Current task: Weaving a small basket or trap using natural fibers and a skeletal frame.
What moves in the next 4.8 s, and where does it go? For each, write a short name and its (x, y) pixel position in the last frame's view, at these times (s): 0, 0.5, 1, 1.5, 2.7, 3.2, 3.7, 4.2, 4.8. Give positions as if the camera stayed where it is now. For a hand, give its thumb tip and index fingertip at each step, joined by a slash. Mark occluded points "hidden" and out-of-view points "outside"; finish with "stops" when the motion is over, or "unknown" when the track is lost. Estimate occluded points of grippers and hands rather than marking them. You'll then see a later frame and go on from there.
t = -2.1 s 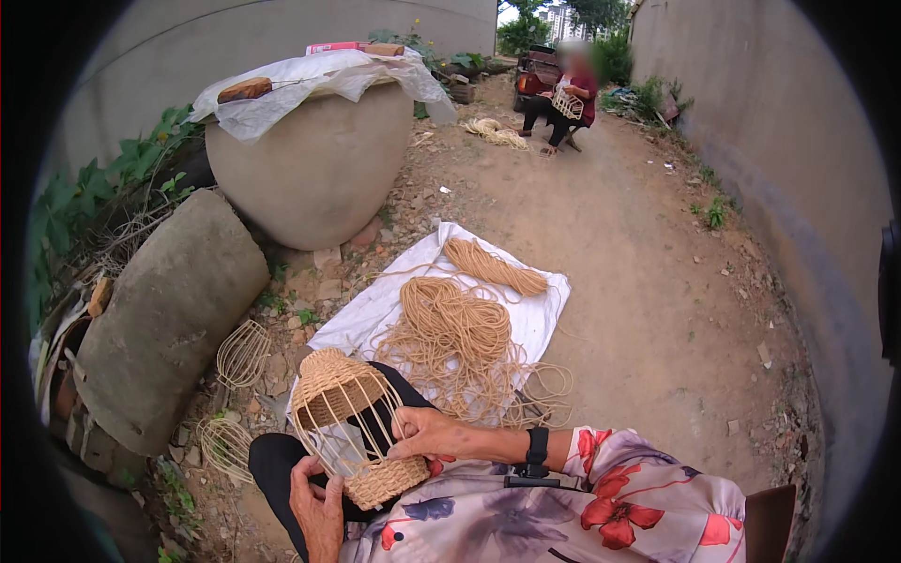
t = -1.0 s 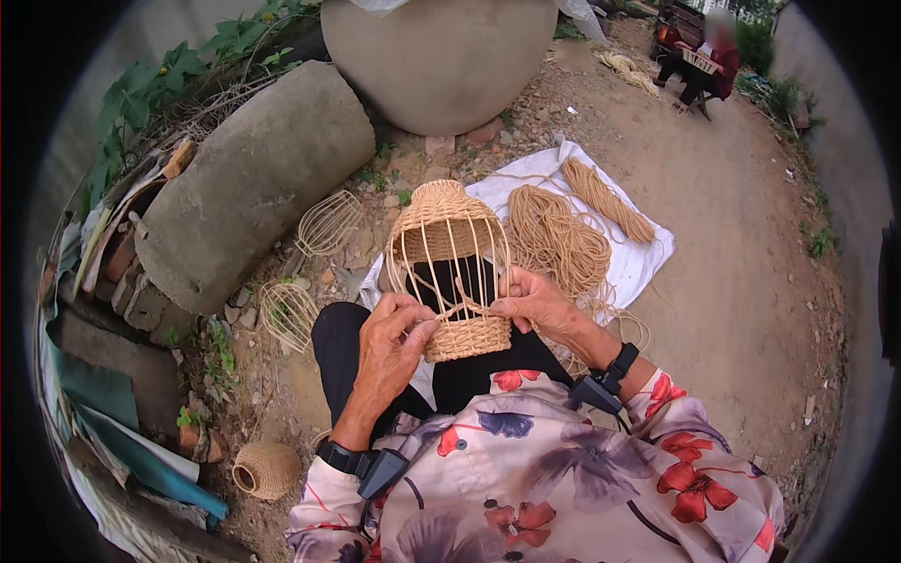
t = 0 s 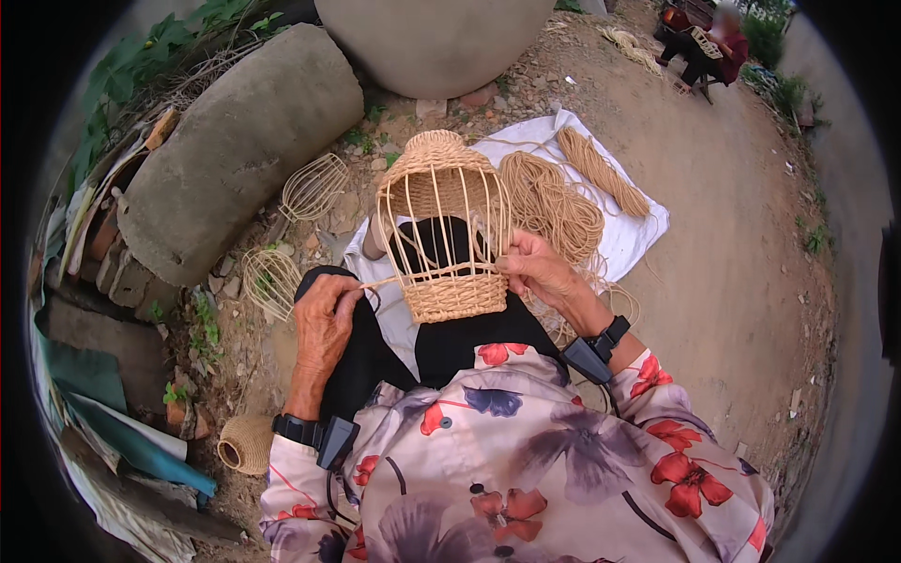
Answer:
partly woven basket frame: (443, 228) (408, 234) (398, 243) (394, 243) (449, 225) (447, 226) (455, 220) (476, 218) (449, 224)
tan weaving cord strand: (397, 279) (416, 271) (402, 282) (399, 280) (409, 286) (392, 252) (400, 251) (341, 255) (360, 295)
left hand: (362, 296)/(361, 290) (426, 314)/(424, 283) (376, 307)/(377, 295) (374, 309)/(373, 300) (391, 287)/(410, 305) (405, 263)/(403, 251) (412, 271)/(405, 260) (283, 275)/(277, 273) (376, 256)/(367, 229)
right hand: (498, 260)/(494, 251) (448, 277)/(463, 266) (439, 278)/(457, 267) (437, 277)/(455, 265) (509, 251)/(494, 240) (507, 258)/(490, 243) (517, 250)/(501, 238) (527, 245)/(514, 237) (517, 252)/(495, 237)

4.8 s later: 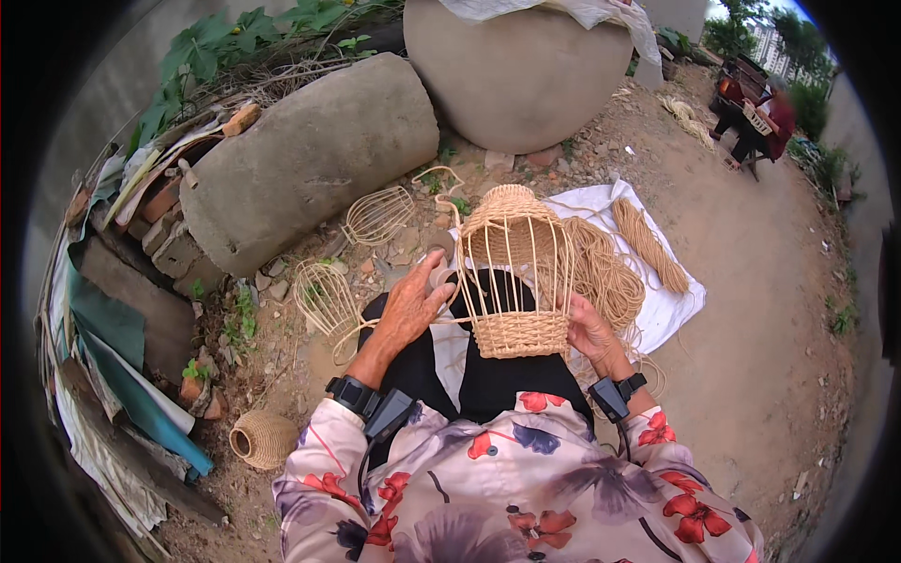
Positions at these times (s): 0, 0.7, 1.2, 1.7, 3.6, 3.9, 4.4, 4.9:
partly woven basket frame: (515, 273) (515, 271) (482, 283) (459, 296) (455, 299) (456, 298) (458, 299) (473, 289)
tan weaving cord strand: (422, 321) (396, 327) (460, 321) (407, 331) (403, 331) (388, 329) (395, 329) (412, 320)
left hand: (446, 288)/(442, 262) (249, 378)/(241, 368) (458, 333)/(465, 316) (458, 340)/(484, 313) (436, 351)/(433, 353) (436, 342)/(424, 321) (427, 350)/(447, 315) (419, 348)/(416, 337)
right hand: (572, 310)/(553, 293) (571, 310)/(552, 297) (504, 330)/(514, 310) (484, 326)/(490, 322) (472, 344)/(483, 324) (473, 344)/(484, 325) (475, 341)/(487, 323) (517, 324)/(520, 294)

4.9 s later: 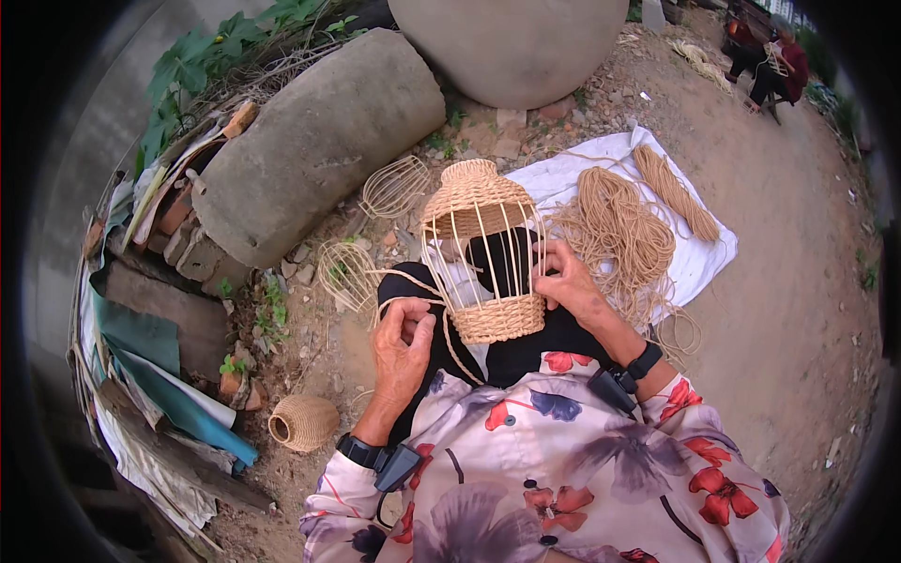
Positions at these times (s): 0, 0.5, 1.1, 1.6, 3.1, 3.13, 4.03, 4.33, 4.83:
partly woven basket frame: (484, 253) (522, 241) (541, 237) (546, 236) (466, 244) (456, 250) (473, 288) stops
tan weaving cord strand: (422, 293) (444, 279) (455, 267) (478, 237) (498, 228) (496, 234) (486, 270) (472, 293) (369, 326)
left hand: (433, 321)/(429, 310) (480, 297)/(479, 287) (514, 269)/(527, 277) (519, 260)/(501, 238) (449, 257)/(456, 251) (440, 262)/(445, 256) (455, 309)/(452, 282) (444, 327)/(443, 301) (285, 373)/(281, 370)
right hand: (533, 284)/(534, 253) (573, 270)/(567, 246) (564, 219)/(579, 177) (575, 222)/(590, 182) (559, 225)/(555, 206) (562, 225)/(557, 213) (550, 260)/(558, 256) (511, 283)/(515, 273) (517, 283)/(517, 271)

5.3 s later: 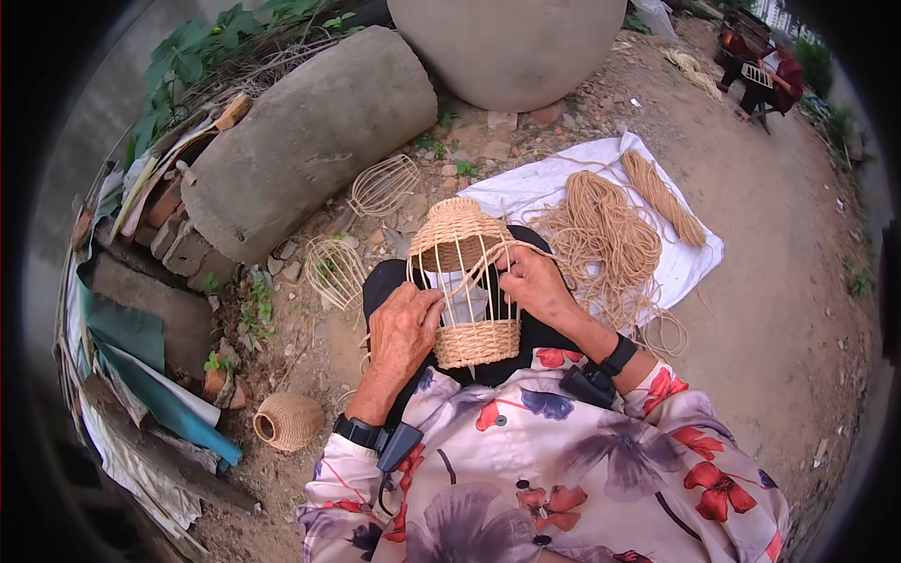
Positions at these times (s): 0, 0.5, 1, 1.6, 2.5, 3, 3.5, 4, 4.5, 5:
partly woven basket frame: (466, 284) (469, 283) (469, 283) (473, 281) (476, 281) (487, 275) (491, 273) (500, 272) (507, 271) (509, 254)
tan weaving cord strand: (465, 281) (368, 334) (390, 368) (387, 261) (401, 252) (444, 312) (487, 306) (478, 298) (359, 321) (467, 314)
left hand: (434, 305)/(434, 294) (252, 397)/(252, 398) (282, 444)/(287, 445) (442, 298)/(437, 292) (439, 290)/(429, 266) (447, 294)/(447, 288) (467, 281)/(472, 264) (463, 294)/(462, 270) (359, 304)/(351, 283) (441, 340)/(444, 346)
right hand: (507, 280)/(504, 268) (512, 277)/(509, 268) (486, 269)/(497, 231) (480, 280)/(488, 253) (501, 277)/(509, 256) (527, 271)/(528, 256) (528, 265)/(544, 221) (532, 257)/(550, 209) (536, 250)/(550, 208) (537, 239)/(559, 200)

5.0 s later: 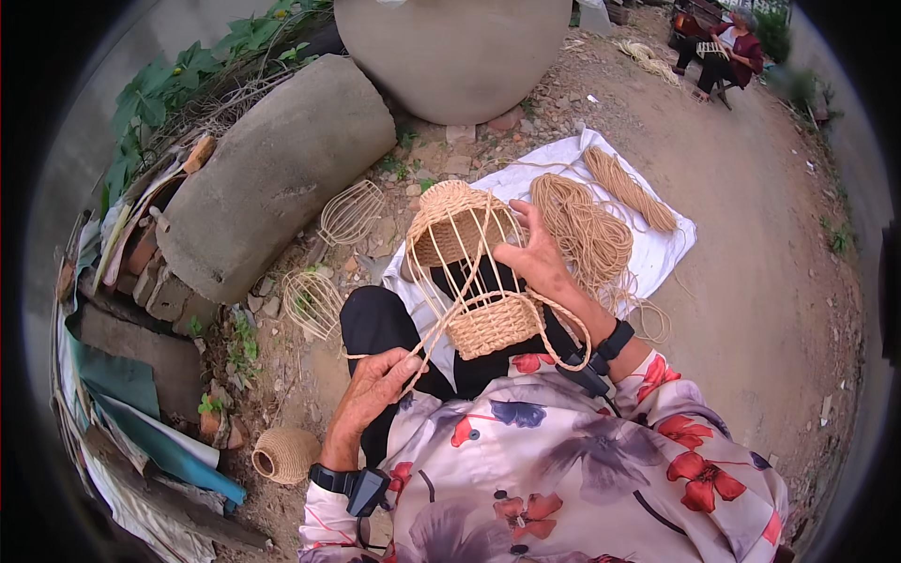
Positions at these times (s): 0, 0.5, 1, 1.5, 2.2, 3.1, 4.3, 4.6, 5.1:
partly woven basket frame: (470, 269) (472, 271) (468, 269) (478, 263) (485, 264) (505, 252) (442, 281) (437, 287) (434, 290)
tan weaving cord strand: (436, 332) (424, 340) (344, 366) (360, 361) (385, 280) (435, 285) (436, 266) (432, 279) (399, 314)
left hand: (414, 361)/(420, 366) (385, 381)/(390, 397) (255, 413)/(260, 425) (286, 375)/(283, 370) (442, 284)/(442, 284) (442, 304)/(443, 318) (432, 277)/(430, 261) (431, 290)/(428, 271) (378, 333)/(374, 320)
right hand: (495, 250)/(514, 208) (491, 254)/(512, 207) (488, 260)/(507, 210) (507, 249)/(525, 211) (519, 250)/(530, 213) (546, 235)/(544, 217) (467, 280)/(481, 224) (450, 269)/(465, 217) (457, 283)/(469, 226)

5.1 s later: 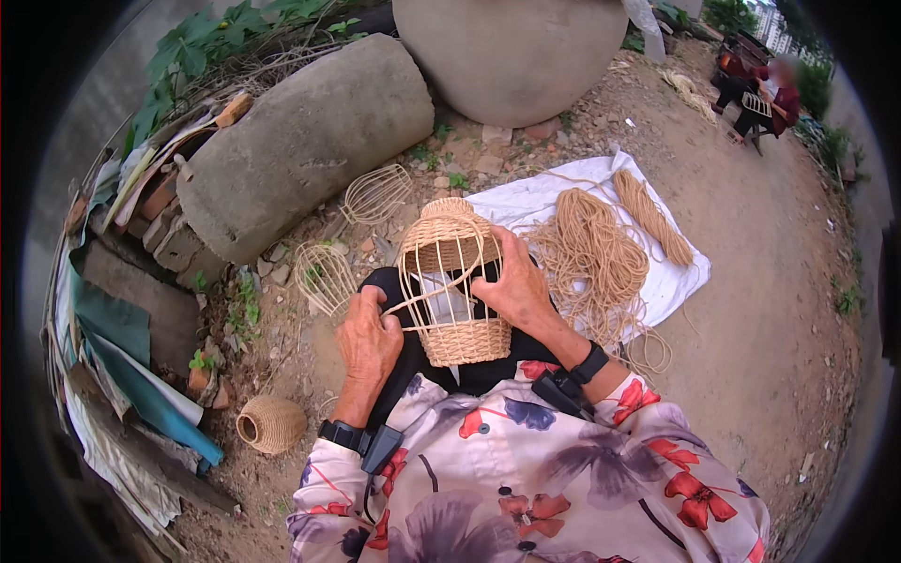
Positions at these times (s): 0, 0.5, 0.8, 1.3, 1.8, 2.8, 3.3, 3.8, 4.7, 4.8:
tan weaving cord strand: (415, 301) (429, 294) (432, 281) (405, 294) (411, 292) (383, 317) (442, 307) (390, 348) (418, 319) (418, 319)
left hand: (390, 317)/(389, 303) (399, 307)/(396, 287) (403, 293)/(404, 284) (409, 290)/(407, 287) (402, 297)/(397, 281) (294, 350)/(294, 352) (410, 317)/(413, 316) (298, 351)/(294, 341) (410, 317)/(404, 317) (407, 315)/(402, 314)
right hand: (479, 280)/(499, 226) (478, 283)/(497, 226) (483, 280)/(502, 226) (487, 282)/(504, 231) (494, 275)/(510, 231) (498, 269)/(521, 226) (498, 268)/(517, 229) (501, 271)/(516, 229) (496, 283)/(505, 239) (496, 283)/(505, 240)

